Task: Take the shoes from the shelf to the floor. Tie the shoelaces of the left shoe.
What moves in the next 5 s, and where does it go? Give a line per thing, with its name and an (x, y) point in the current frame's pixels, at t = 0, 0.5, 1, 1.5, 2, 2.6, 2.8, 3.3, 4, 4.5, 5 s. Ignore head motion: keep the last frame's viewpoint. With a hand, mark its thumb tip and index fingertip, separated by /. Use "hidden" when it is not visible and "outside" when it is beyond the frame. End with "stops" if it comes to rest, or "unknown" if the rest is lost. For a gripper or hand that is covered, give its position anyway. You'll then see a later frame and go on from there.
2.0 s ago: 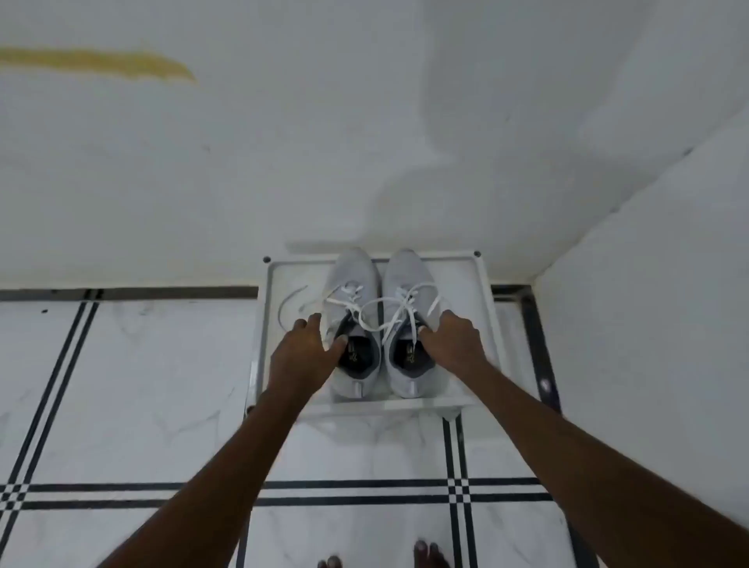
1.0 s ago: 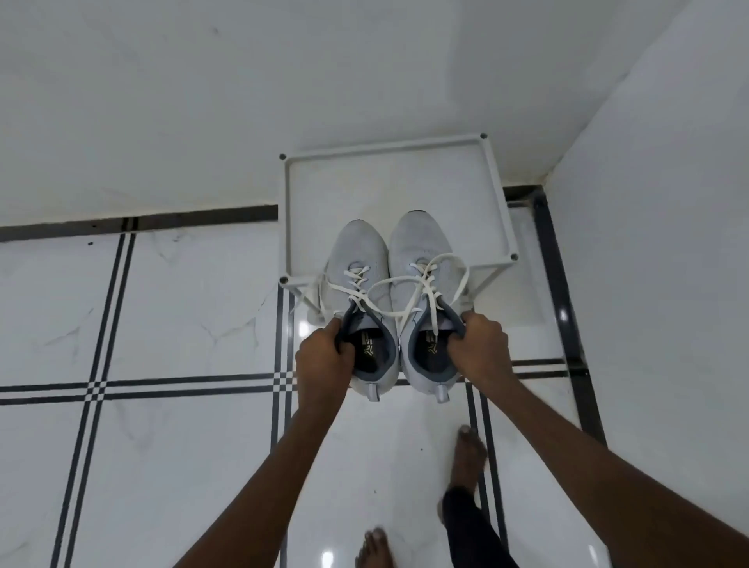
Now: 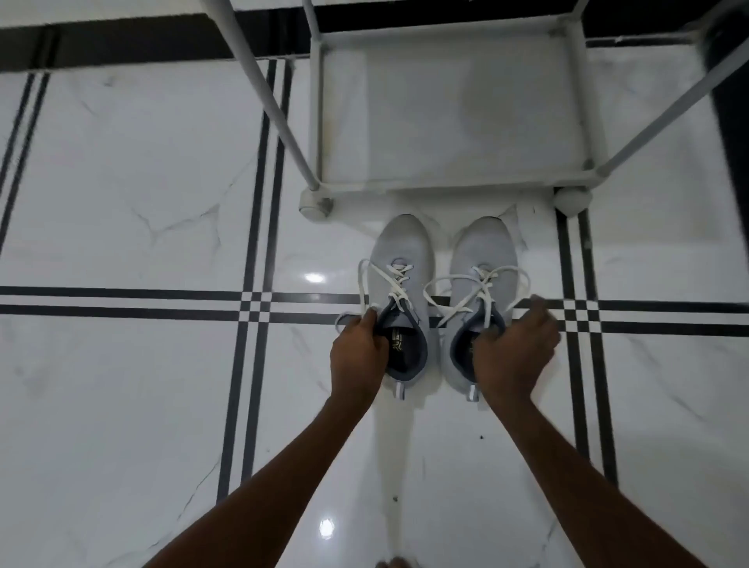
grey sneaker with white laces: (400, 302) (336, 309) (331, 313) (336, 314) (337, 317) (333, 327) stops
left hand: (375, 337)/(377, 312) (326, 330)/(315, 328) (329, 328)/(311, 332) (313, 322)/(314, 323) (284, 320)/(267, 321) (304, 284)/(319, 287) (284, 265)/(300, 263) (344, 298)/(342, 298) (323, 286)/(324, 276) (320, 291)/(315, 263) (325, 290)/(315, 260)
right hand: (500, 334)/(527, 308) (335, 296)/(339, 300) (390, 283)/(387, 290) (366, 308)/(366, 310) (383, 296)/(392, 289) (354, 258)/(353, 271) (348, 251)/(344, 263) (328, 248)/(320, 248) (335, 292)/(322, 290) (337, 297)/(324, 300) (328, 292)/(330, 298)

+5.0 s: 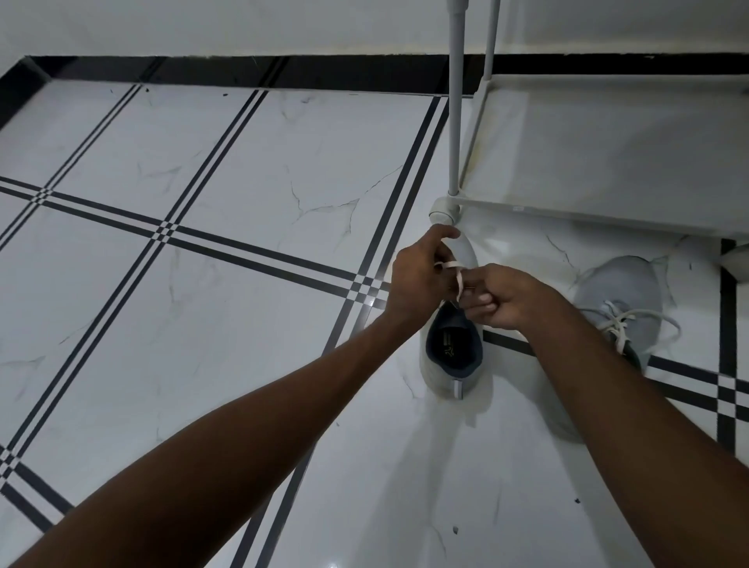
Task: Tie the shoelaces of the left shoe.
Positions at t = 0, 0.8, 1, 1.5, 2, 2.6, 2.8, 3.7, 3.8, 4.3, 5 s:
grey sneaker with white laces: (453, 314) (446, 310) (444, 310) (445, 325) stops
left hand: (456, 272)/(456, 240) (443, 313)/(435, 300) (441, 318)/(433, 309) (409, 337)/(404, 333) (432, 301)/(434, 305) (430, 315)/(438, 301) (432, 317)/(441, 316) (446, 305)/(443, 303) (449, 312)/(444, 309) (419, 326)/(414, 327) (398, 345)/(403, 350)
right hand: (454, 279)/(457, 282) (464, 302)/(455, 293) (463, 308)/(460, 307) (492, 332)/(485, 332) (459, 308)/(455, 312) (454, 310)/(441, 301) (456, 308)/(437, 296) (458, 315)/(443, 306) (458, 318)/(451, 314) (475, 299)/(476, 299) (474, 296)/(467, 304)

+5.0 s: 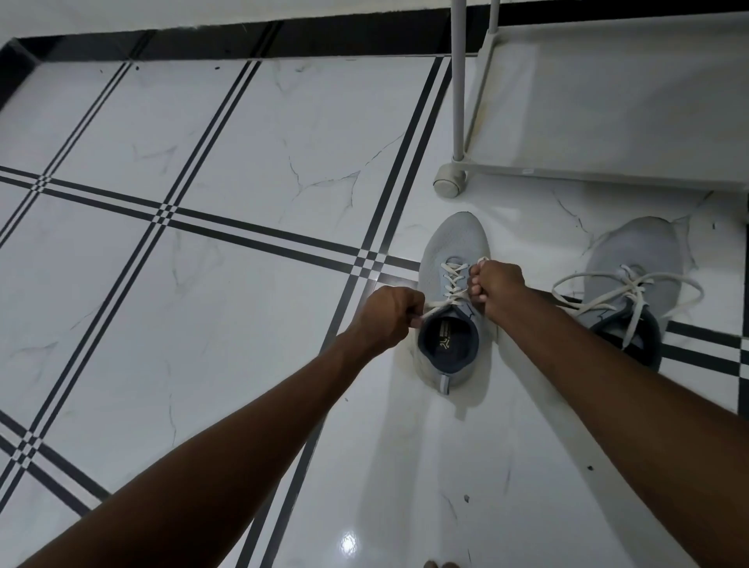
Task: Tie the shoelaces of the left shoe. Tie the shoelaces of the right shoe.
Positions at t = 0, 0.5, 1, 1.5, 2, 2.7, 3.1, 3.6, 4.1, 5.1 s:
grey sneaker with white laces: (630, 302) (630, 302) (628, 315) (627, 314) (623, 314) (619, 316) (611, 322) (611, 321) (620, 321) (627, 323)
left hand: (404, 319)/(409, 323) (427, 307)/(415, 294) (585, 313)/(577, 303) (596, 331)/(570, 324) (612, 309)/(624, 294) (616, 323)/(610, 311) (545, 316)/(559, 319) (578, 301)/(556, 331) (606, 263)/(607, 263) (639, 261)/(632, 258)
right hand: (481, 266)/(474, 274) (468, 262)/(466, 275) (632, 284)/(659, 294) (648, 322)/(669, 308) (652, 332)/(716, 334) (658, 328)/(649, 325) (679, 337)/(674, 331) (676, 303)/(672, 337) (671, 277)/(670, 285) (647, 272)/(636, 275)

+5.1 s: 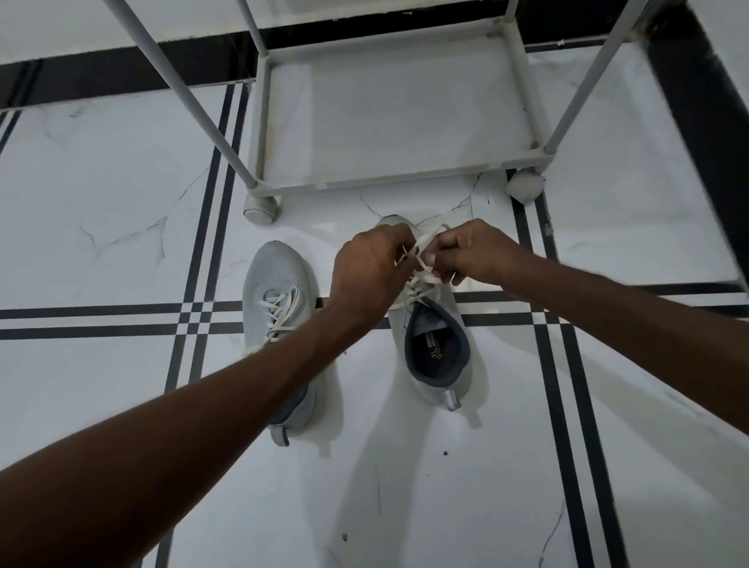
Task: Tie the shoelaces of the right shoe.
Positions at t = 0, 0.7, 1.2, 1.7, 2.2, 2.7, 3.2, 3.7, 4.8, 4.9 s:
left hand: (413, 254)/(408, 252) (377, 283)/(373, 290) (357, 302)/(338, 295) (408, 309)/(404, 303) (373, 322)/(385, 323) (394, 284)/(393, 294) (414, 265)/(425, 262) (414, 284)/(420, 281) (426, 273)/(418, 273) (430, 277)/(425, 277)
right hand: (427, 260)/(422, 265) (463, 245)/(464, 256) (462, 256)/(478, 265) (442, 292)/(427, 287) (484, 303)/(472, 304) (451, 292)/(446, 292) (430, 278)/(422, 272) (428, 278)/(413, 264) (437, 276)/(420, 283) (439, 279)/(427, 283)

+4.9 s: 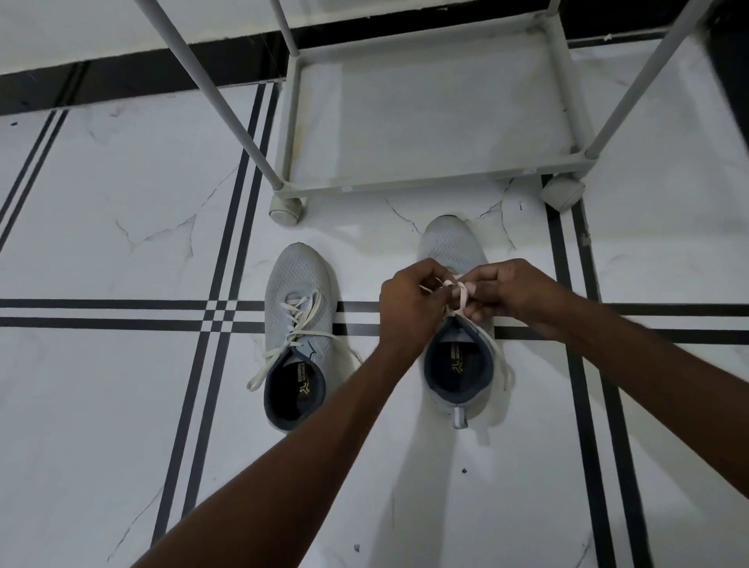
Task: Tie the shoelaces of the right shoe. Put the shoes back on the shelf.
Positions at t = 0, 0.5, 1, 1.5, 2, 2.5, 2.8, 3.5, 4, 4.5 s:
grey sneaker with white laces: (300, 337) (300, 337) (300, 337) (300, 337) (300, 337) (298, 341) (326, 329) (148, 148) hidden hidden
grey sneaker with white laces: (455, 319) (448, 318) (449, 318) (451, 322) (451, 318) (440, 316) (402, 324) (473, 206) hidden hidden
left hand: (456, 287)/(450, 287) (409, 327)/(409, 327) (417, 330)/(413, 325) (405, 349)/(413, 357) (408, 349)/(408, 357) (290, 394)/(266, 351) (314, 366)/(306, 348) (169, 333)/(147, 290) unknown
right hand: (465, 289)/(452, 293) (475, 294)/(472, 295) (463, 273)/(452, 276) (469, 283)/(457, 282) (465, 266)/(451, 279) (452, 360)/(467, 339) (420, 366)/(432, 345) (570, 300)/(575, 284) unknown

